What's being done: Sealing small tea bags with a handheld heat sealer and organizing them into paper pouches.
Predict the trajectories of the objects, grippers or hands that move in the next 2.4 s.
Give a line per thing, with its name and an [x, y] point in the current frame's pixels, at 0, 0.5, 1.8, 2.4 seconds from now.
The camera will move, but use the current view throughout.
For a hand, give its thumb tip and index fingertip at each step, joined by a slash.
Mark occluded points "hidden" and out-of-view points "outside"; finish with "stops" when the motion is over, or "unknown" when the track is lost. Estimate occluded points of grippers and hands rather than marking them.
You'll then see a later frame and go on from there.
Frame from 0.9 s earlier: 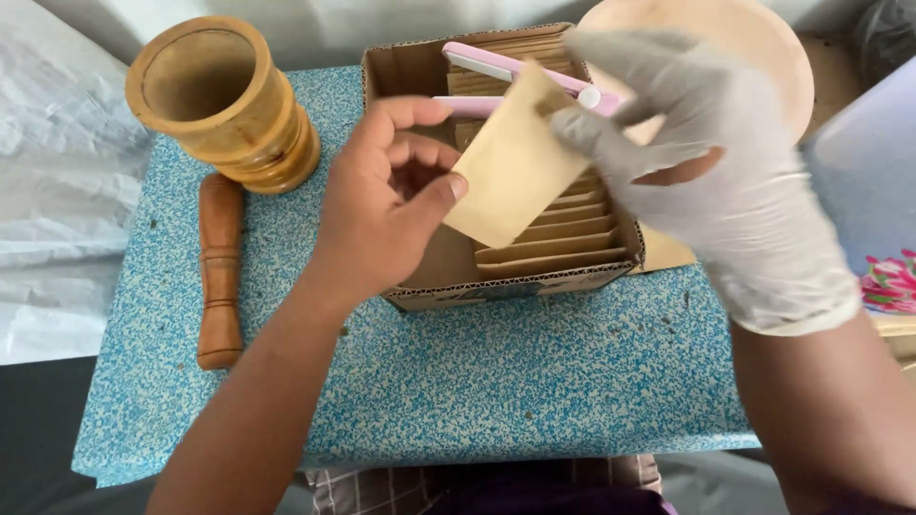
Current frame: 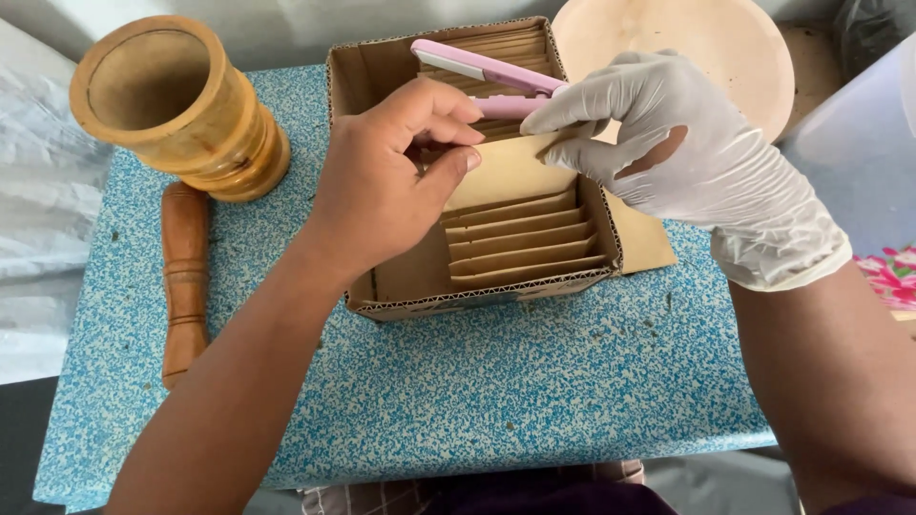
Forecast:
small brown paper pouch: [508, 172] [506, 162] [505, 191] hidden
left hand: [479, 151]/[476, 122] [469, 155]/[469, 148] [463, 185]/[483, 194] [518, 242]/[444, 108]
right hand: [586, 133]/[536, 142] [642, 130]/[550, 159] [571, 167]/[538, 184] [461, 202]/[456, 109]

